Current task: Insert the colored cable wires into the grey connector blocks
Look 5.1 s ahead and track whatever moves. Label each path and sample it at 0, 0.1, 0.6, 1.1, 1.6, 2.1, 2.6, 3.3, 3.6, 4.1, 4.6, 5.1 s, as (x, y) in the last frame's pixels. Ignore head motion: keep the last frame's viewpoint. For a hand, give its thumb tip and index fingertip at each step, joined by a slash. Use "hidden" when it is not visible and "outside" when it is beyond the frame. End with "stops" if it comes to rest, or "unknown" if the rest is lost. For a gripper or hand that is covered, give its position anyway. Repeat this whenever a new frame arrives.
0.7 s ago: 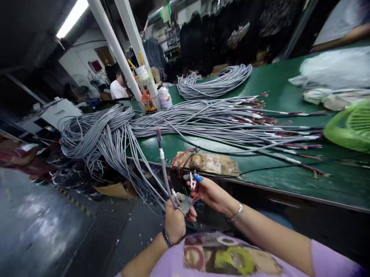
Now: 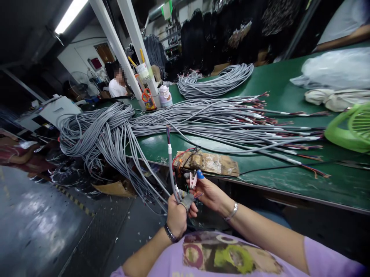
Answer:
grey cables with colored wire ends: (173, 185) (172, 186) (167, 185) (174, 186) (175, 185) (169, 189) (191, 198) (180, 195) (167, 191) (165, 189) (172, 183) (172, 183)
left hand: (192, 193)/(191, 202) (192, 194)/(191, 203) (189, 192)/(189, 201) (192, 192)/(192, 202) (193, 193)/(192, 201) (189, 196)/(190, 206) (203, 208)/(198, 215) (194, 202)/(194, 212) (186, 196)/(188, 202) (187, 194)/(187, 199) (194, 193)/(193, 199) (195, 196)/(193, 202)
right hand: (196, 170)/(191, 178) (199, 170)/(191, 179) (196, 175)/(191, 180) (194, 173)/(191, 176) (195, 173)/(192, 176) (202, 175)/(195, 181) (192, 202)/(193, 204) (190, 197)/(193, 202) (190, 196)/(194, 200) (200, 178)/(196, 187) (198, 171)/(192, 183) (199, 170)/(191, 179)

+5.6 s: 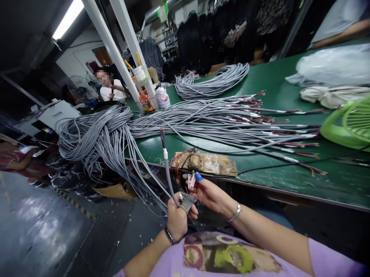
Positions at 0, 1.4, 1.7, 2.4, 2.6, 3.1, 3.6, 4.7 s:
grey cables with colored wire ends: (171, 189) (172, 189) (174, 190) (168, 190) (171, 191) (173, 194) (180, 197) (164, 194)
left hand: (191, 195)/(192, 202) (191, 193)/(192, 200) (191, 195)/(192, 202) (187, 194)/(189, 199) (188, 193)/(189, 200) (189, 200)/(190, 205) (195, 203)/(194, 213) (184, 195)/(185, 202)

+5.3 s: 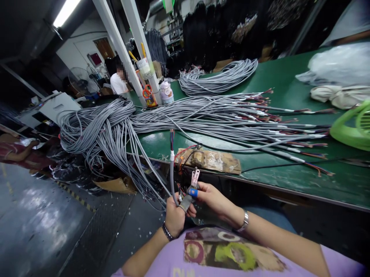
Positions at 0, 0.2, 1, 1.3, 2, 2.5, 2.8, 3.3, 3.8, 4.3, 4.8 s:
grey cables with colored wire ends: (172, 189) (169, 188) (176, 182) (177, 184) (169, 185) (174, 181) (173, 182) (169, 182) (174, 180) (169, 185) (174, 184)
left hand: (190, 194)/(191, 204) (188, 194)/(190, 201) (196, 190)/(196, 197) (196, 191)/(196, 198) (193, 194)/(192, 199) (196, 190)/(195, 196) (195, 191)/(195, 198) (193, 192)/(193, 198) (195, 189)/(194, 196) (192, 193)/(192, 198) (194, 189)/(194, 196)
right hand: (189, 189)/(191, 197) (197, 184)/(201, 188) unknown

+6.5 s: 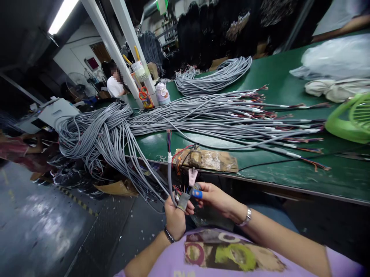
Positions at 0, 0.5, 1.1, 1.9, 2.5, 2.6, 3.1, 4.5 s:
grey cables with colored wire ends: (171, 190) (161, 197) (165, 196) (179, 203) (199, 220) (196, 219) (184, 207) (185, 205)
left hand: (186, 194)/(187, 200) (185, 197)/(185, 196) (190, 195)/(190, 193) (192, 201)/(198, 207) (203, 223)/(207, 217) (205, 224)/(207, 213) (181, 211)/(181, 199) (196, 202)/(200, 203)
right hand: (193, 192)/(196, 195) (195, 176)/(192, 182) (194, 168)/(189, 176) (201, 193)/(198, 193) (202, 218)/(202, 216) (206, 209)/(206, 207) (221, 212)/(213, 205) (196, 199)/(200, 201)

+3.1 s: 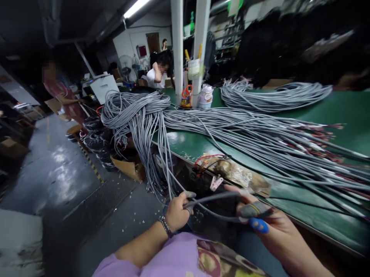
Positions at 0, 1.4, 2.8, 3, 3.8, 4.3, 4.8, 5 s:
grey cables with colored wire ends: (199, 202) (201, 201) (191, 194) (193, 193) (195, 196) (196, 190) stops
left hand: (192, 206)/(195, 197) (214, 204)/(215, 208) (204, 197)/(201, 199) (206, 198)/(202, 201) (209, 201)/(204, 204) (212, 197)/(207, 199) (218, 200)/(212, 202) (216, 199)/(209, 202)
right hand: (248, 218)/(237, 211) (216, 201)/(216, 206) (213, 198)/(212, 204) (214, 198)/(213, 204) (210, 196)/(209, 202) (223, 179)/(212, 185) (221, 176)/(214, 182) (223, 177)/(214, 183)

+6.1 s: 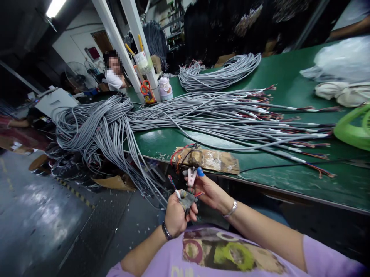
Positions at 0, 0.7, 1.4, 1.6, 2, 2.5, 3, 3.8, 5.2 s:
grey cables with colored wire ends: (177, 193) (171, 197) (175, 193) (174, 192) (176, 194) (178, 200) (177, 200) (179, 194) (181, 205)
left hand: (193, 195)/(191, 199) (185, 194)/(185, 197) (189, 191)/(187, 195) (189, 191)/(188, 194) (191, 193)/(189, 197) (190, 198)/(189, 204) (189, 197)/(189, 203) (191, 191)/(190, 196) (195, 202)/(196, 212)
right hand: (196, 167)/(190, 176) (192, 194)/(195, 197) (193, 171)/(192, 180) (194, 172)/(191, 177) (196, 171)/(190, 175) (190, 197)/(192, 198) (193, 187)/(197, 193) (194, 168)/(188, 175) (191, 196)/(195, 199)

